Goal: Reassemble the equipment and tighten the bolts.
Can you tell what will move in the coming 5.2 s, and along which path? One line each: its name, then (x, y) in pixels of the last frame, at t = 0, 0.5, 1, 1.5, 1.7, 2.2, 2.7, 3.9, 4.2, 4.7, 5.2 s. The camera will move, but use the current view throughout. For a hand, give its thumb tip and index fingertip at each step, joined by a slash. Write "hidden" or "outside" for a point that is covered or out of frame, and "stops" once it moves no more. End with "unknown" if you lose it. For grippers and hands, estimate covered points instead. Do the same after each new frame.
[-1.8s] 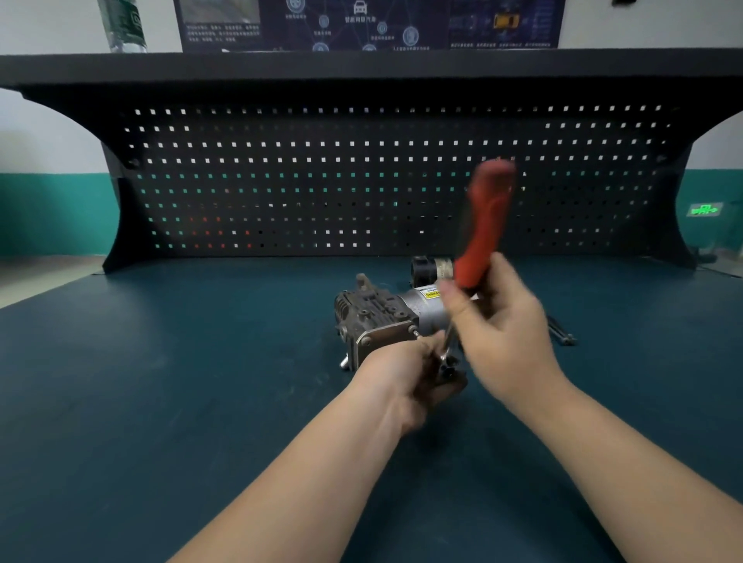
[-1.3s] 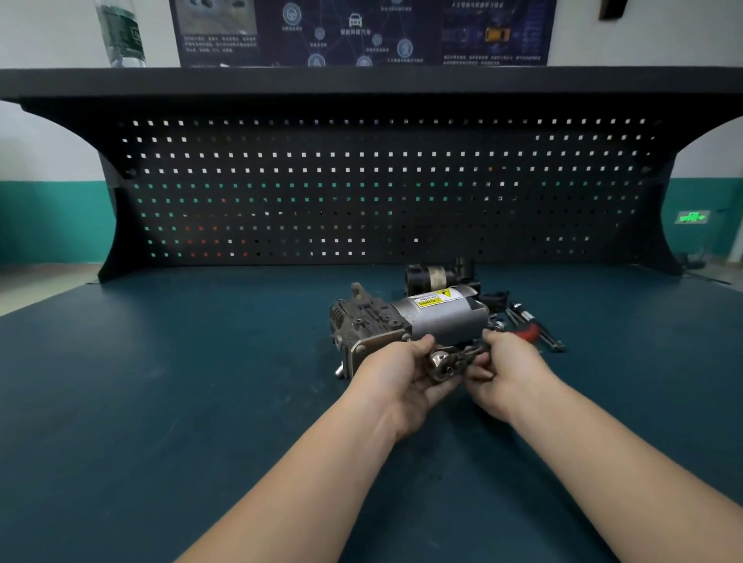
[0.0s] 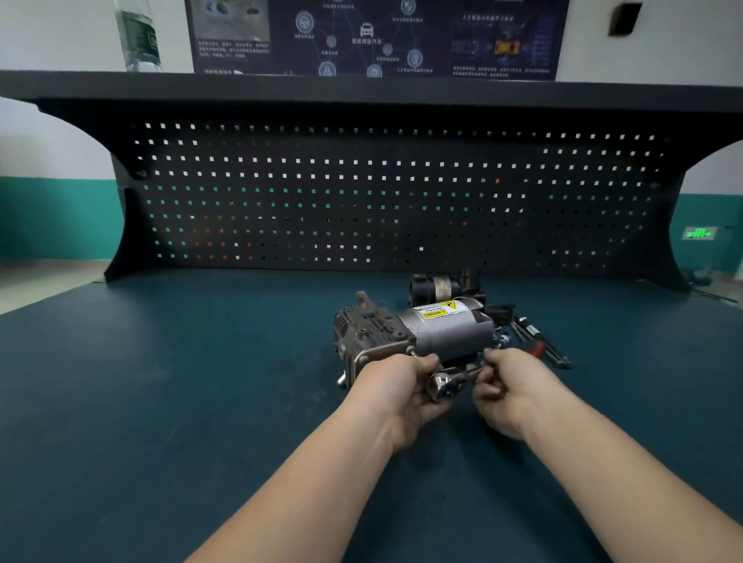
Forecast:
ratchet wrench with red handle: (483, 370) (505, 319) (446, 298) (504, 304) (469, 294) (498, 288) (490, 291) (487, 367) (478, 285) (497, 349) (495, 352)
left hand: (443, 365)/(446, 366) (447, 360)/(450, 364) (443, 372)/(461, 365) (452, 358)/(454, 366) (451, 362)/(454, 367) (453, 354)/(454, 363) (456, 357)/(452, 373) (448, 362)/(448, 370) (449, 353)/(454, 364) (447, 359)/(450, 367) (446, 362)/(450, 366)
right hand: (482, 347)/(486, 352) (488, 308)/(489, 322) (420, 310)/(434, 322) (486, 295)/(485, 313) (440, 305)/(449, 316) (475, 282)/(477, 304) (462, 291)/(469, 312) (489, 350)/(488, 349) (451, 281)/(454, 302) (488, 329)/(486, 339) (492, 332)/(487, 340)

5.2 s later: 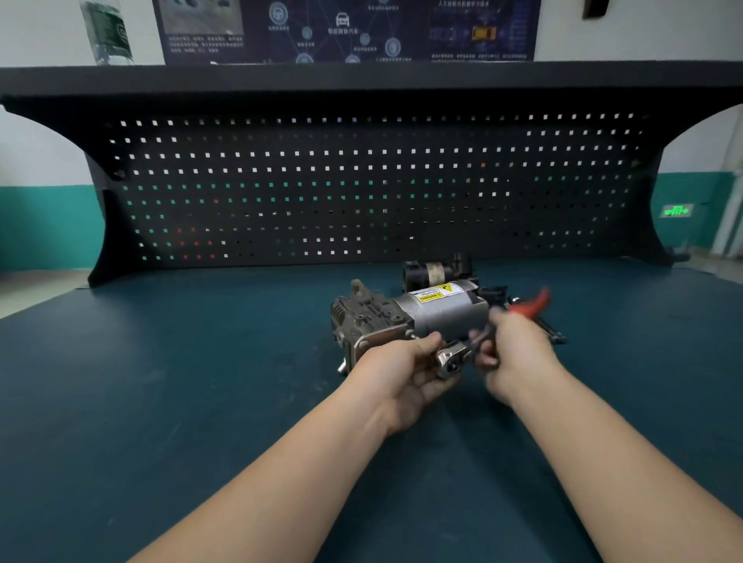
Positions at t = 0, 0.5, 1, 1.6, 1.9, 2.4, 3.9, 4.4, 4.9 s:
ratchet wrench with red handle: (492, 331) (466, 266) (472, 263) (474, 264) (493, 330) (497, 310) (479, 259) (499, 281) (490, 332)
right hand: (488, 311)/(484, 319) (440, 270)/(449, 291) (440, 264)/(445, 279) (447, 261)/(450, 281) (484, 309)/(483, 316) (488, 296)/(485, 307) (448, 267)/(456, 282) (476, 273)/(475, 295) (485, 313)/(485, 321)

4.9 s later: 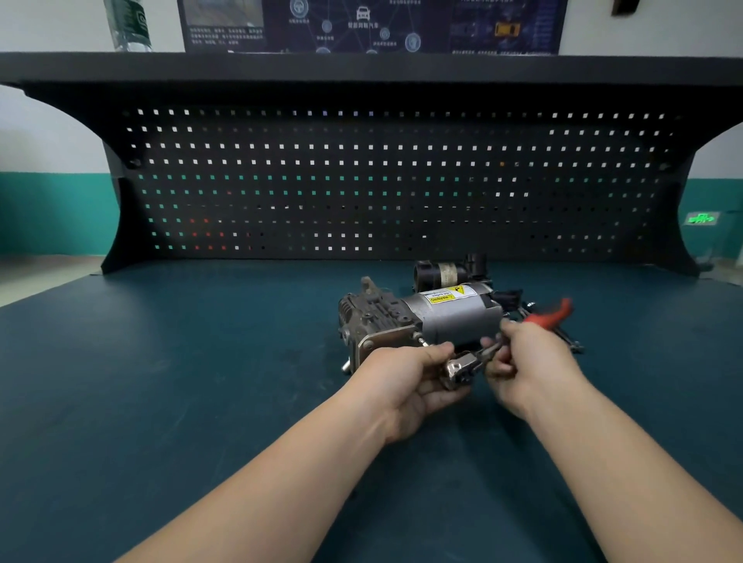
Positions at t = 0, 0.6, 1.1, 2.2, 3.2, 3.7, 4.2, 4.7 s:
ratchet wrench with red handle: (505, 339) (505, 328) (505, 273) (450, 277) (502, 350) (517, 302) (488, 271) (516, 292)
left hand: (456, 354)/(461, 357) (458, 350)/(463, 354) (458, 347)/(468, 351) (455, 357)/(473, 357) (451, 347)/(462, 353) (455, 344)/(463, 351) (454, 353)/(456, 360) (425, 324)/(438, 337)
right hand: (499, 318)/(500, 327) (502, 311)/(499, 319) (481, 269)/(477, 293) (429, 291)/(444, 306) (496, 326)/(494, 334) (500, 291)/(498, 304) (463, 274)/(464, 298) (500, 280)/(493, 300)

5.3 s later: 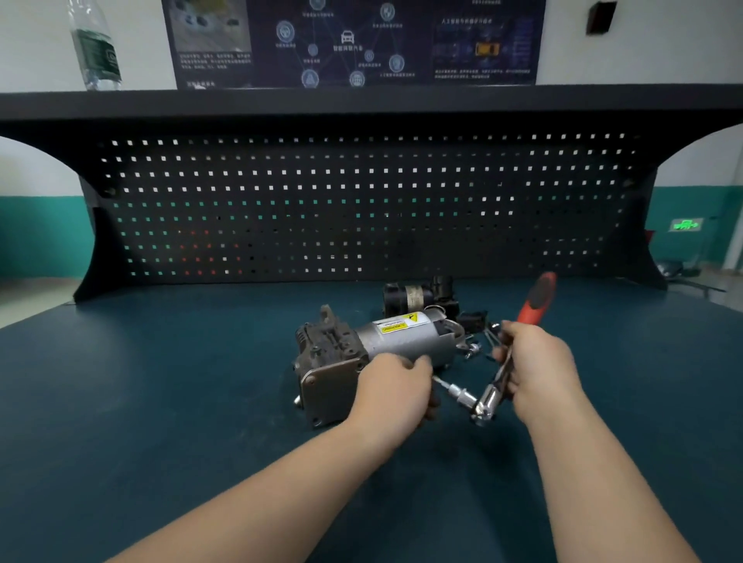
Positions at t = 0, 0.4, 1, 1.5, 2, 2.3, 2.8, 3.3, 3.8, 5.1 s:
ratchet wrench with red handle: (515, 342) (529, 344) (548, 347) (470, 338) (468, 336) (447, 340) (441, 340) (450, 343) (449, 343) (339, 339)
air compressor assembly with silver motor: (374, 346) (374, 346) (374, 346) (379, 351) (387, 348) (362, 355) stops
left hand: (421, 357)/(435, 393) (489, 367)/(496, 365) (464, 373)/(448, 378) (368, 369)/(338, 326) (369, 382)/(330, 321) (354, 411)/(359, 408) (355, 419)/(374, 404) (367, 435)/(383, 414) (366, 434)/(393, 407) (382, 412)/(399, 414)

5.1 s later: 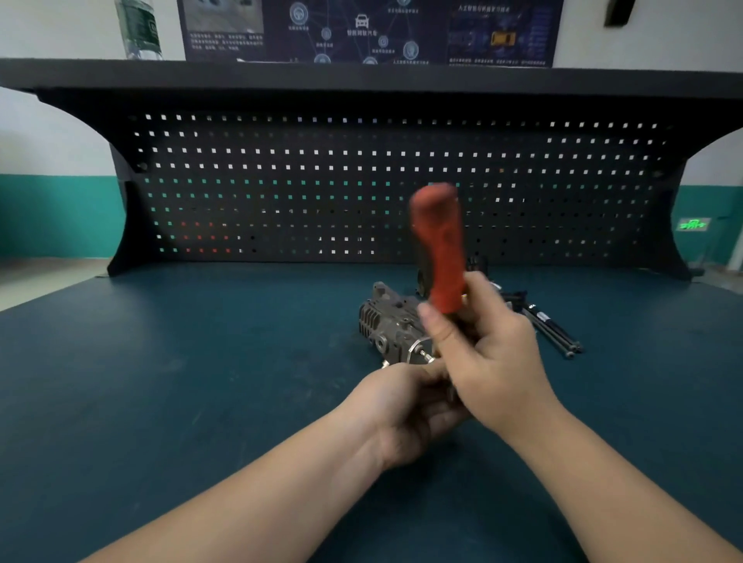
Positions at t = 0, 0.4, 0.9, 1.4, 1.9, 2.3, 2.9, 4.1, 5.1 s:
ratchet wrench with red handle: (445, 293) (517, 313) (518, 303) (402, 326) (508, 311) (514, 310) (509, 299) (511, 301) (472, 284)
left hand: (455, 373)/(479, 372) (459, 359)/(466, 367) (454, 364)/(460, 371) (472, 360)/(477, 354) (450, 357)/(456, 360) (448, 361)/(458, 364) (448, 358)/(457, 360) (452, 362)/(460, 362) (450, 366)/(465, 369)
right hand: (422, 308)/(430, 308) (504, 295)/(504, 304) (503, 284)/(500, 294) (395, 343)/(396, 332) (493, 291)/(491, 297) (500, 295)/(496, 302) (493, 286)/(490, 299) (494, 289)/(490, 298) (443, 287)/(445, 291)

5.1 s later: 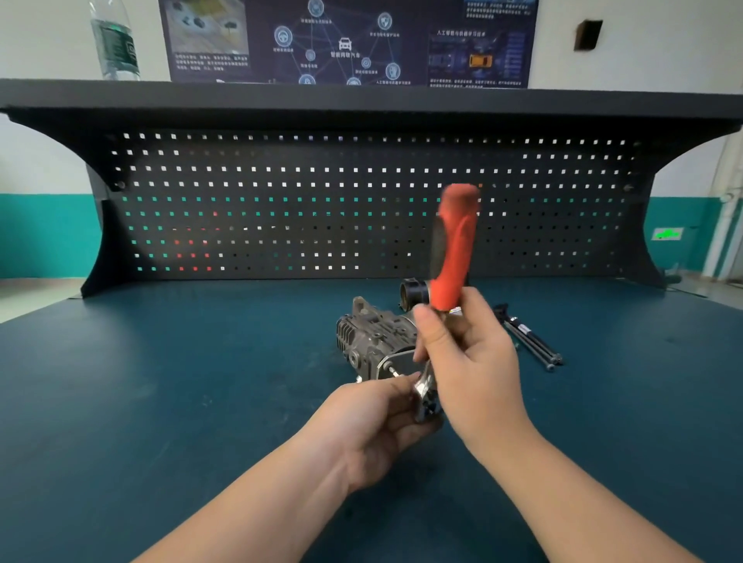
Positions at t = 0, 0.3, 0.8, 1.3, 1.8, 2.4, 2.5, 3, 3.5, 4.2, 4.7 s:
ratchet wrench with red handle: (443, 302) (483, 331) (477, 360) (480, 345) (458, 305) (481, 317) (474, 358) (478, 315) (423, 311) (476, 315) (468, 306)
left hand: (428, 384)/(442, 388) (431, 380)/(439, 383) (429, 378)/(439, 380) (427, 379)/(438, 381) (420, 385)/(435, 383) (425, 379)/(436, 381) (423, 376)/(435, 377) (421, 381)/(433, 382) (419, 386)/(436, 379) (417, 381)/(430, 380) (412, 371)/(427, 372)
right hand: (415, 305)/(418, 309) (470, 311)/(465, 321) (471, 329)/(467, 336) (472, 323)/(468, 332) (430, 302)/(433, 315) (467, 305)/(461, 319) (467, 335)/(465, 345) (462, 304)/(458, 315) (393, 321)/(400, 327) (463, 304)/(456, 318) (449, 298)/(445, 311)

